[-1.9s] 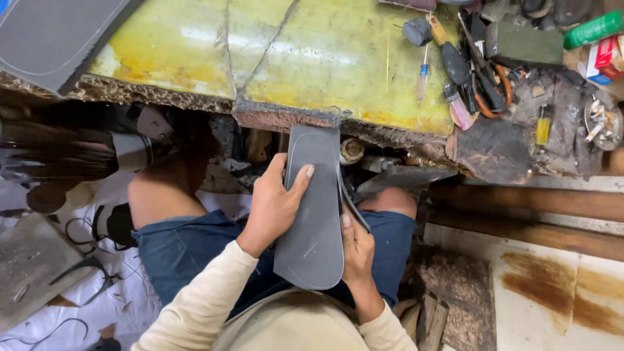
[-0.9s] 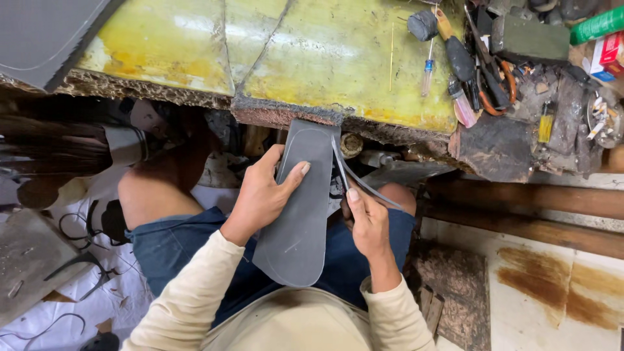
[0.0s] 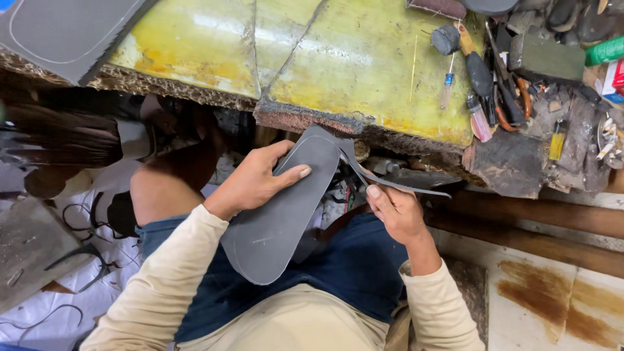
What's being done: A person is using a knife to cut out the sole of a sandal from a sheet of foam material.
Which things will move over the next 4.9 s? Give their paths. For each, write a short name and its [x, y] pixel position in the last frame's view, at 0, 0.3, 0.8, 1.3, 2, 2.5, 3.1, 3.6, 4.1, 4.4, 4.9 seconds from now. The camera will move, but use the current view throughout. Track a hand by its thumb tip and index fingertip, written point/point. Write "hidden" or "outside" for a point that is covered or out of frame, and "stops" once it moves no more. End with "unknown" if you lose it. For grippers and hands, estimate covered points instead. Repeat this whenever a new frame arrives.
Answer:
gray foam sandal sole: [283, 209] [275, 206] [258, 206] [234, 165] [251, 149] [254, 148] [251, 134] [276, 97] [281, 91] [281, 89] [291, 84]
wide-bladed knife with black handle: [360, 175] [359, 173] [353, 170] [342, 185] [353, 184] [359, 177] [369, 204] [348, 197] [351, 193] [347, 186] [330, 196]
left hand: [307, 168]/[305, 161] [305, 167]/[304, 158] [275, 157]/[280, 148] [298, 171]/[315, 185] [317, 162]/[325, 171] [316, 161]/[325, 170] [326, 184]/[325, 181] [319, 138]/[299, 134] [318, 136]/[298, 119] [315, 135]/[296, 119] [285, 125]/[281, 117]
right hand: [373, 185]/[376, 214] [371, 178]/[377, 207] [362, 184]/[366, 210] [351, 203]/[337, 235] [358, 200]/[349, 235] [369, 189]/[374, 224] [380, 225]/[363, 243] [357, 224]/[344, 213] [362, 213]/[354, 243] [360, 207]/[355, 238] [339, 222]/[332, 240]

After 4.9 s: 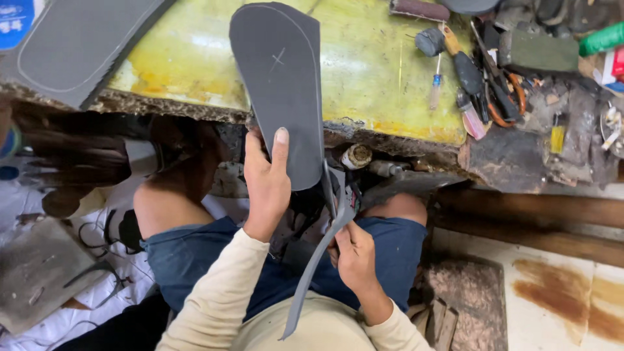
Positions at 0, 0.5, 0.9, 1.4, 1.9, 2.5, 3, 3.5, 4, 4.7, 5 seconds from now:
gray foam sandal sole: [283, 93] [279, 91] [279, 90] [285, 93] [294, 122] [283, 86] [286, 89] [284, 88] [283, 88] [300, 145] [300, 148]
wide-bladed knife with black handle: [330, 200] [326, 197] [323, 196] [325, 196] [326, 189] [326, 195] [326, 194] [326, 191] [326, 163] [337, 204] [337, 189]
left hand: [278, 133]/[276, 125] [285, 125]/[271, 127] [284, 127]/[270, 130] [289, 128]/[274, 131] [286, 129]/[273, 119] [286, 125]/[265, 121] [286, 129]/[275, 135] [287, 128]/[276, 132] [284, 128]/[266, 120] [297, 129]/[273, 120] [298, 131]/[274, 118]
right hand: [340, 224]/[334, 243] [334, 224]/[326, 247] [331, 224]/[325, 248] [335, 221]/[329, 247] [336, 224]/[336, 242] [337, 219]/[329, 247] [340, 218]/[329, 247] [335, 209]/[325, 237] [330, 185]/[319, 169] [348, 227]/[338, 206] [344, 210]/[335, 195]

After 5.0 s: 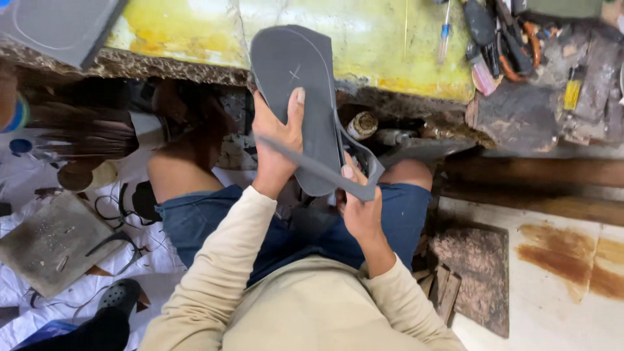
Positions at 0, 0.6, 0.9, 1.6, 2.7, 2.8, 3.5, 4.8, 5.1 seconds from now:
gray foam sandal sole: [302, 107] [303, 119] [317, 162] [320, 163] [312, 166] [310, 166] [298, 168] [282, 166] [298, 171]
wide-bladed knife with black handle: [341, 151] hidden hidden [351, 168] [351, 155] [350, 154] [346, 139] [405, 195] [550, 113]
left hand: [300, 88]/[276, 77] [304, 97]/[285, 87] [309, 116]/[293, 119] [312, 124]/[296, 125] [312, 120]/[298, 126] [312, 120]/[297, 126] [306, 125]/[293, 125] [292, 134]/[297, 116] [307, 134]/[303, 135]
right hand: [348, 171]/[339, 158] [351, 153]/[352, 188] [359, 192]/[343, 197] [361, 191]/[350, 172] [364, 164]/[359, 195] [367, 163]/[364, 193] [354, 150]/[363, 181] [403, 207]/[411, 198] [558, 122]/[529, 107]

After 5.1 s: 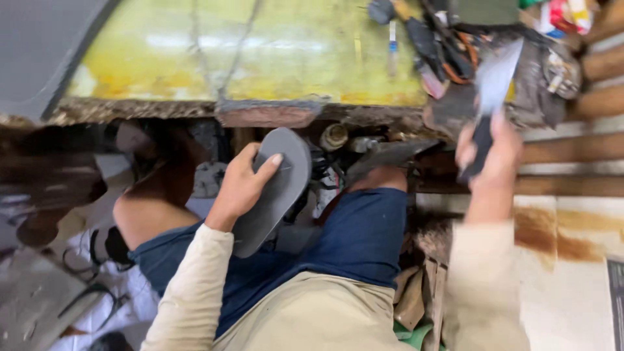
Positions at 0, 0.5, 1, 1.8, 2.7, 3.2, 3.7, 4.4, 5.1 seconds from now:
gray foam sandal sole: [275, 191] [270, 178] [262, 170] [268, 169] [263, 168] [84, 236] hidden hidden hidden
gray foam piece with traced sole outline: [41, 41] [41, 41] [41, 41] [41, 41] [41, 41] [41, 41] [41, 41] [94, 37] [208, 139]
wide-bladed knife with black handle: [490, 107] [517, 51] [414, 200] [324, 168] [342, 159] [337, 199] [324, 204] [535, 60] [488, 145]
left hand: [278, 155]/[275, 156] [272, 148]/[268, 159] [280, 139]/[253, 160] [283, 137]/[262, 146] [280, 145]/[257, 144] [57, 254]/[47, 262] [140, 269]/[144, 268] [117, 161]/[101, 154] [243, 180]/[228, 163]
right hand: [499, 115]/[473, 104] [511, 45]/[512, 51] [419, 217]/[410, 201] [333, 187]/[326, 169] [349, 173]/[338, 156] [341, 206]/[333, 199] [330, 217]/[322, 211] [530, 69]/[511, 76] unknown

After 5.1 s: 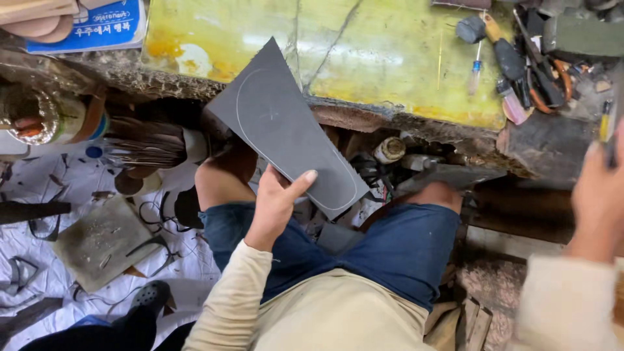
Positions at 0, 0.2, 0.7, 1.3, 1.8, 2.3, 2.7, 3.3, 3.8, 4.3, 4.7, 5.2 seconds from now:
gray foam piece with traced sole outline: [285, 132] [292, 134] [322, 128] [333, 160] [323, 193] [325, 170] [296, 169] [284, 163] [288, 156] [290, 161] [287, 158] [285, 154]
wide-bladed knife with black handle: [568, 188] [552, 205] [600, 186] [412, 187] [401, 192] [416, 183] [474, 186] [516, 191] [388, 198] [379, 196] [379, 189] [379, 178]
left hand: [309, 173]/[297, 156] [312, 171]/[305, 158] [332, 174]/[326, 159] [320, 159]/[315, 154] [253, 157]/[261, 155] [355, 218]/[354, 215] [338, 188]/[345, 195] [335, 170]/[338, 171] [346, 156]/[350, 167] stops

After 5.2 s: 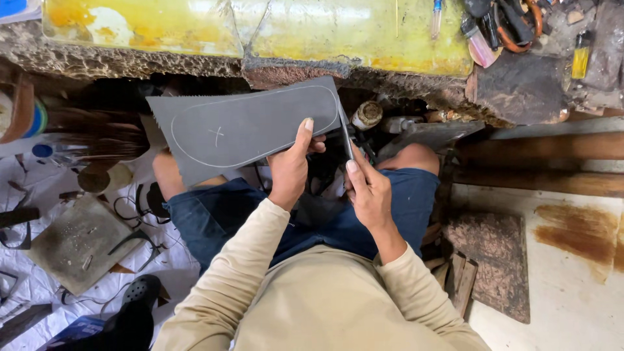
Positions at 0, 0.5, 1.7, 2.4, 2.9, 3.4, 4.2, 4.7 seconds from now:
gray foam piece with traced sole outline: [246, 127] [244, 121] [238, 64] [242, 54] [249, 53] [263, 53] [261, 52] [282, 90]
wide-bladed knife with black handle: [347, 141] [347, 129] [341, 137] [339, 129] [330, 129] [331, 151] [319, 115] [335, 152]
left hand: [310, 122]/[315, 130] [308, 121]/[312, 129] [308, 94]/[294, 101] [302, 99]/[291, 107] [297, 102]/[288, 108] [278, 83]/[257, 79] [277, 84]/[255, 78] [274, 90]/[262, 89]
right hand: [352, 165]/[348, 147] [355, 153]/[348, 135] [350, 162]/[345, 145] [349, 153]/[342, 138] [339, 150]/[332, 154] [341, 172]/[330, 165] [332, 141]/[325, 125] [348, 176]/[333, 184]

